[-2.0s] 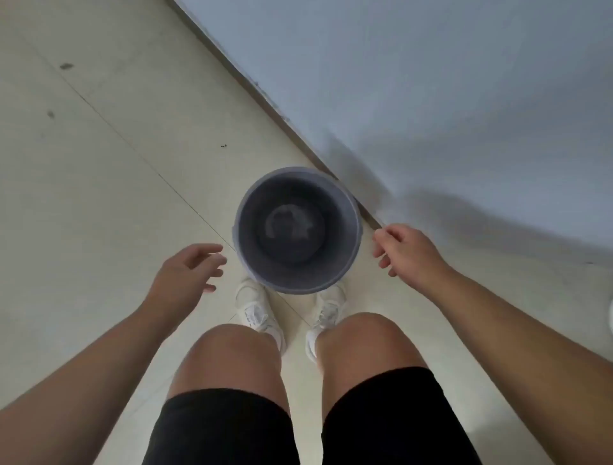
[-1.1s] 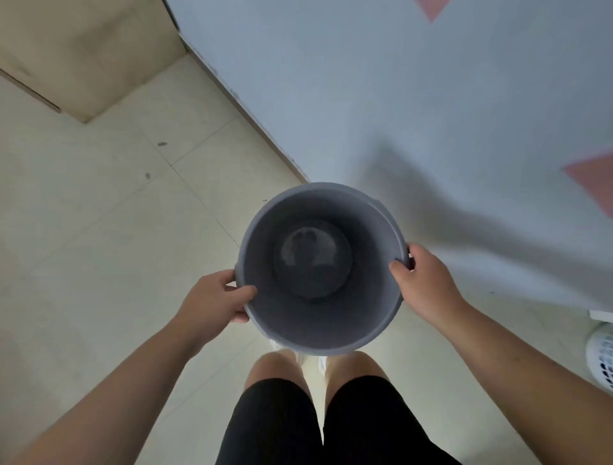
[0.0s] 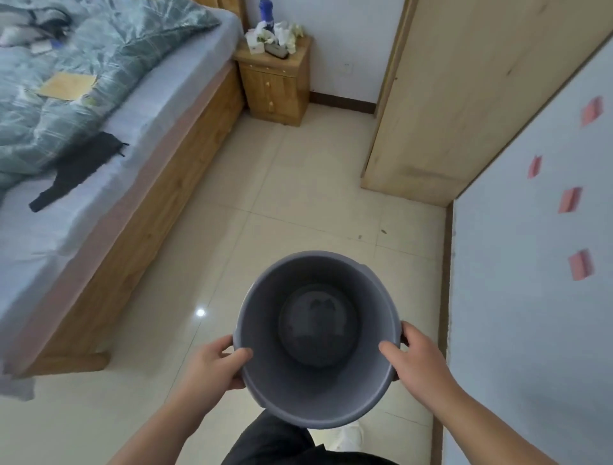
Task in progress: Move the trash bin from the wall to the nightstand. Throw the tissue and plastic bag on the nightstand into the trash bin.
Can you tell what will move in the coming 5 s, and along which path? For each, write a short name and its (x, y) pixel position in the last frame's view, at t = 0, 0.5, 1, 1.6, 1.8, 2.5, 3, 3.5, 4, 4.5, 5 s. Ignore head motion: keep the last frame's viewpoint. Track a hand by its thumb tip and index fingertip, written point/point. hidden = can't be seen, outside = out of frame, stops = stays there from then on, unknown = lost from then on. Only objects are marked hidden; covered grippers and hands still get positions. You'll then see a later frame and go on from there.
gray trash bin: (318, 338) (283, 233) (278, 138) (249, 67) (252, 51) (247, 21) (261, 81) (262, 111) (259, 95) stops
left hand: (246, 354)/(256, 345) (223, 240)/(231, 241) (229, 148)/(236, 146) (207, 72)/(214, 74) (214, 54)/(219, 57) (216, 22)/(220, 21) (237, 85)/(240, 84) (241, 114)/(244, 115) (237, 83)/(237, 81) (230, 21)/(235, 14) (262, 20)/(265, 15)
right hand: (382, 344)/(378, 339) (336, 235)/(332, 232) (323, 133)/(320, 135) (285, 61)/(283, 64) (285, 47)/(283, 47) (275, 21)/(276, 23) (281, 81)/(282, 83) (280, 113)/(279, 111) (282, 87)/(282, 88) (282, 11)/(278, 11) (292, 8)/(289, 7)

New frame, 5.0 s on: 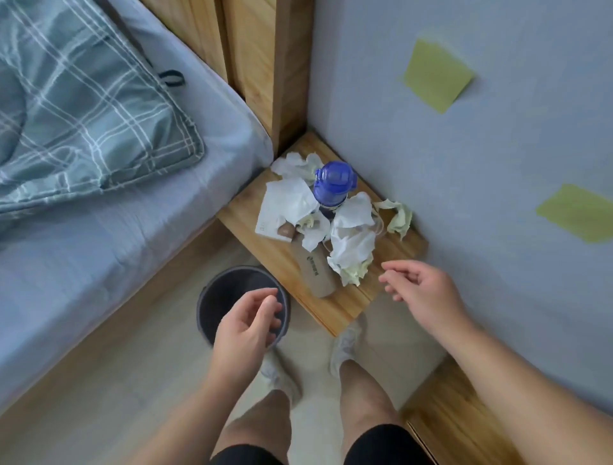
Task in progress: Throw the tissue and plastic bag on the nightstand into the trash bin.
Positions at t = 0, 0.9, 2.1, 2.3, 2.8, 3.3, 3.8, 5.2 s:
white tissue: (295, 197) (302, 201) (227, 328) (238, 323) hidden hidden hidden hidden
white tissue: (355, 211) (363, 202) (248, 311) (249, 319) hidden hidden hidden hidden
crumpled pale green tissue: (308, 221) (308, 221) (308, 221) (308, 221) (308, 221) (313, 219) (307, 221) (247, 325)
white tissue: (352, 244) (352, 244) (352, 244) (352, 244) (352, 244) (344, 240) (368, 238) (243, 311)
left hand: (268, 298)/(282, 295) (297, 206)/(297, 200) (219, 332)/(215, 323) (224, 336)/(214, 326) (292, 276)/(292, 266) (317, 227)/(307, 196) (300, 227)/(300, 211) (228, 339)/(225, 330)
right hand: (387, 273)/(380, 266) (377, 202)/(369, 198) (266, 310)/(263, 306) (269, 314)/(272, 306) (323, 293)/(320, 287) (339, 257)/(348, 222) (372, 241)/(367, 232) (269, 321)/(274, 288)

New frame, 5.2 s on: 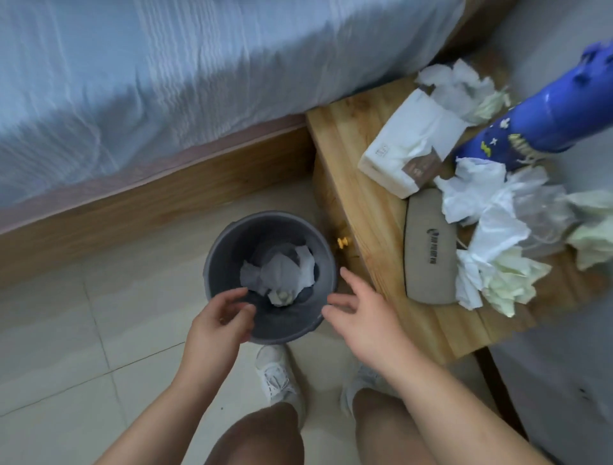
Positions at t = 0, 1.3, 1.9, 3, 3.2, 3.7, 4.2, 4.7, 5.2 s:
white tissue: (471, 189) (480, 182) (265, 274) hidden hidden hidden hidden hidden hidden
crumpled pale green tissue: (512, 278) (541, 264) (437, 269) hidden hidden hidden hidden hidden hidden
white tissue: (498, 230) (498, 230) (498, 230) (498, 230) (498, 230) (478, 222) (496, 223) (295, 249) (258, 286)
crumpled pale green tissue: (592, 228) (592, 228) (592, 228) (592, 228) (592, 228) (571, 218) outside (413, 250) (303, 271)
left hand: (246, 305)/(247, 290) (456, 180)/(465, 176) (212, 282)/(232, 258) (355, 277)/(352, 262) (483, 253)/(480, 223) (474, 206)/(486, 176) (523, 196)/(547, 174) (236, 261)/(236, 233) (233, 299)/(227, 287)
right hand: (321, 303)/(340, 260) (525, 275)/(548, 235) (419, 298)/(446, 218) (417, 317)/(409, 305) (569, 299)/(570, 287) (566, 255)/(577, 218) outside (425, 277)/(428, 249) (290, 291)/(296, 263)

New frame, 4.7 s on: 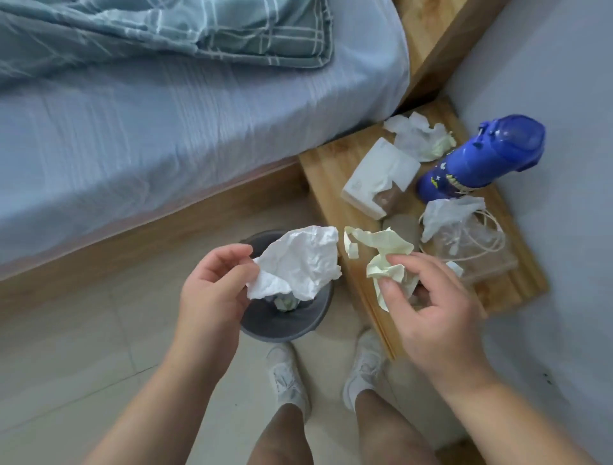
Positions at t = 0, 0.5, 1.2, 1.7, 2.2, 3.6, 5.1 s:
white tissue: (297, 262) (268, 292) (290, 278) (290, 278) (290, 278) hidden hidden
crumpled pale green tissue: (385, 261) (305, 279) (307, 276) (307, 276) (307, 276) (307, 276) hidden
small white tissue: (454, 269) (454, 269) (454, 269) (460, 271) (469, 292) (262, 267) hidden
clear plastic bag: (479, 251) (479, 251) (479, 251) (463, 240) (485, 248) hidden hidden
white and pale green tissue wad: (420, 136) (420, 136) (420, 136) (420, 136) (420, 136) (420, 136) (441, 132)
left hand: (256, 273)/(256, 254) (248, 303)/(244, 293) (393, 286)/(391, 272) (435, 298)/(450, 276) (454, 280)/(465, 275) (259, 299)/(252, 287) (439, 131)/(444, 125)
right hand: (386, 281)/(388, 261) (295, 296)/(300, 272) (432, 295)/(428, 286) (472, 245)/(493, 211) (527, 251)/(524, 258) (302, 294)/(312, 274) (458, 222)/(461, 221)

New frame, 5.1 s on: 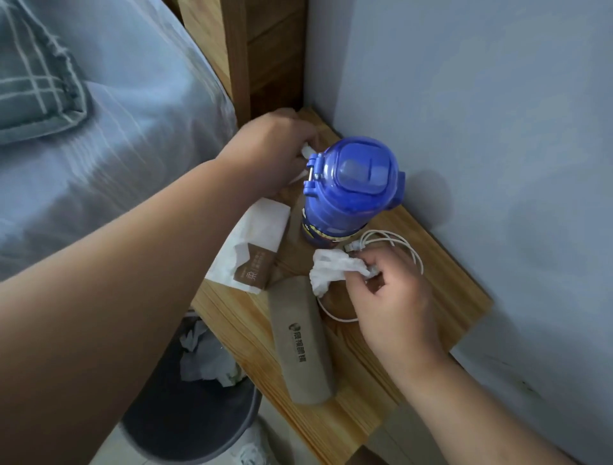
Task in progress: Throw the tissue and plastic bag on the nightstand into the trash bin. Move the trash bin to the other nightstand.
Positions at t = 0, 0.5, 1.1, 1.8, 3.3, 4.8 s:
white and pale green tissue wad: (306, 155) (46, 323) outside hidden hidden hidden
white tissue: (337, 268) (223, 367) (163, 411) (156, 389) hidden hidden
left hand: (298, 158)/(305, 147) (61, 313)/(43, 282) (86, 463)/(77, 455) (132, 440)/(121, 428) unknown
right hand: (354, 270)/(356, 270) (243, 380)/(251, 361) (178, 412)/(175, 422) (231, 389)/(234, 376) unknown

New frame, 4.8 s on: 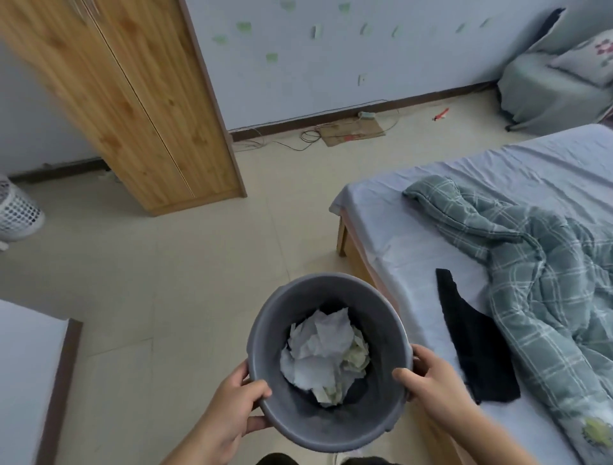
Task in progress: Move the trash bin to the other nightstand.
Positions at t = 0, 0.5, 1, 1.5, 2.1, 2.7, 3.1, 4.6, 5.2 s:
gray trash bin: (330, 361) (277, 198) (292, 111) (327, 55) (410, 39) (492, 26) (546, 7) outside outside
left hand: (269, 399)/(278, 365) (238, 230)/(245, 213) (260, 122)/(266, 117) (300, 62)/(305, 58) (387, 39)/(397, 38) (465, 33)/(478, 26) (522, 10)/(533, 11) outside outside
right hand: (394, 376)/(386, 356) (320, 201)/(318, 202) (326, 129)/(323, 124) (353, 75)/(353, 71) (419, 61)/(421, 62) (501, 40)/(503, 42) (548, 26)/(552, 24) outside outside

